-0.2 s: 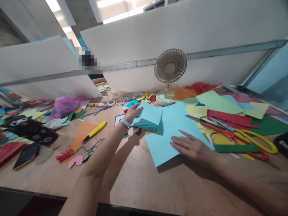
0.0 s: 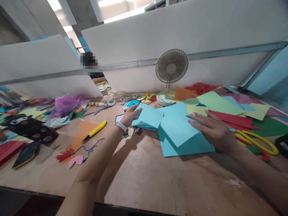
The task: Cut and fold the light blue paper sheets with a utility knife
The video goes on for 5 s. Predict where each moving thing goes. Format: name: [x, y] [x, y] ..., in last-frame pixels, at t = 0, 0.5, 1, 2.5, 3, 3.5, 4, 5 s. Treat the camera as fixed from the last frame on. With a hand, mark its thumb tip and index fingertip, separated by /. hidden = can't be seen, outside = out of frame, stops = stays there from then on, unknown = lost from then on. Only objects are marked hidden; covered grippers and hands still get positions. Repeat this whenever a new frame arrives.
light blue paper sheet: [179, 127] [198, 117] [191, 106] stops
light blue paper sheet: [149, 116] [158, 120] [165, 151] [165, 143] stops
left hand: [144, 108]/[142, 105] [148, 119]/[139, 109] [154, 185]/[161, 154] [158, 143]/[151, 150] stops
right hand: [199, 127]/[186, 124] [182, 133]/[176, 116] [179, 161]/[166, 157] [179, 183]/[170, 151] [178, 182]/[170, 151] [178, 179]/[169, 152] [178, 177]/[169, 152] [178, 181]/[170, 153]

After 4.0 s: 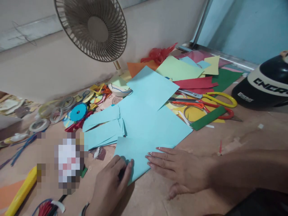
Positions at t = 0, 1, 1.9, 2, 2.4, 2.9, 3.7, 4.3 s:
right hand: [167, 195]/[148, 165] [169, 200]/[149, 167] [171, 202]/[150, 166] [172, 203]/[150, 166] [174, 202]/[151, 168] [173, 203]/[150, 168] [192, 204]/[166, 156] [173, 203]/[145, 164]

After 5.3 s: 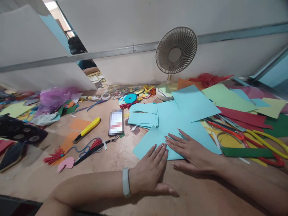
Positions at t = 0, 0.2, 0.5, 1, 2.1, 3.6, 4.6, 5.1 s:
light blue paper sheet: [155, 145] [155, 145] [156, 146] [155, 145] [160, 150] [166, 142] [167, 141] [169, 138]
left hand: [176, 196]/[171, 152] [165, 206]/[165, 157] [154, 206]/[158, 161] [154, 210]/[159, 161] [144, 206]/[153, 161] [155, 140]/[152, 143] unknown
right hand: [175, 167]/[164, 143] [175, 168]/[164, 143] [174, 172]/[165, 143] [174, 189]/[165, 149] [161, 137]/[166, 138] [174, 141]/[179, 147] [173, 138]/[178, 140] [177, 139]/[182, 141]

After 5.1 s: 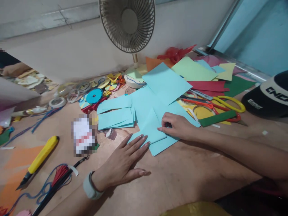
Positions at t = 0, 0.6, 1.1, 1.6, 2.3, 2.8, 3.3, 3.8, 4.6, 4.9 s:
right hand: [159, 128]/[164, 129] [159, 130]/[165, 129] [159, 167]/[152, 141] [167, 167]/[160, 140] [161, 167]/[155, 145] [156, 181]/[147, 140] [155, 169]/[148, 133] [161, 135]/[149, 118] [157, 170]/[146, 137] [165, 169]/[153, 133]

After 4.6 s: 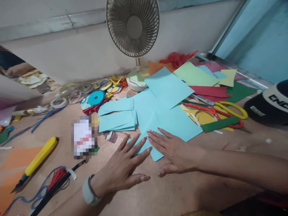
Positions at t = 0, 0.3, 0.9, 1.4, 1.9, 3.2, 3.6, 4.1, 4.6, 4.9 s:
light blue paper sheet: [152, 133] [153, 133] [152, 138] [150, 138] [152, 139] [150, 148] stops
red and black utility knife: [201, 108] [201, 108] [201, 108] [201, 108] [201, 108] [185, 122] [183, 129] [181, 133] [181, 133] [180, 136]
right hand: [158, 176]/[147, 141] [166, 175]/[154, 137] [171, 173]/[158, 136] [160, 190]/[147, 149] [179, 174]/[168, 144] [192, 124]/[189, 122] [182, 127]/[185, 124] [176, 128]/[187, 127] [176, 129]/[187, 128] [175, 130]/[187, 130]

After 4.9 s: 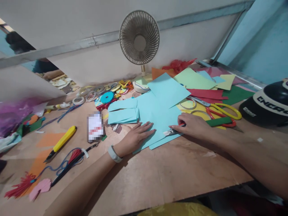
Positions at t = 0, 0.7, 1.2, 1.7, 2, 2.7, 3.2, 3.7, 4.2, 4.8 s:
red and black utility knife: [175, 131] [177, 130] [176, 130] [176, 131] [175, 132] [172, 134] [169, 136] [166, 137] [163, 140] [160, 142]
left hand: [146, 135]/[156, 131] [150, 140]/[157, 130] [150, 139]/[157, 130] [150, 139]/[156, 130] [150, 139]/[156, 130] [151, 141]/[156, 130] [150, 140]/[155, 130] stops
right hand: [170, 125]/[182, 126] [171, 126]/[181, 127] [177, 132]/[175, 128] [178, 132]/[175, 129] [177, 134]/[174, 129] [174, 136]/[173, 130] [172, 137]/[171, 131] [169, 138]/[168, 133] [166, 141]/[166, 134] [163, 143]/[165, 138]

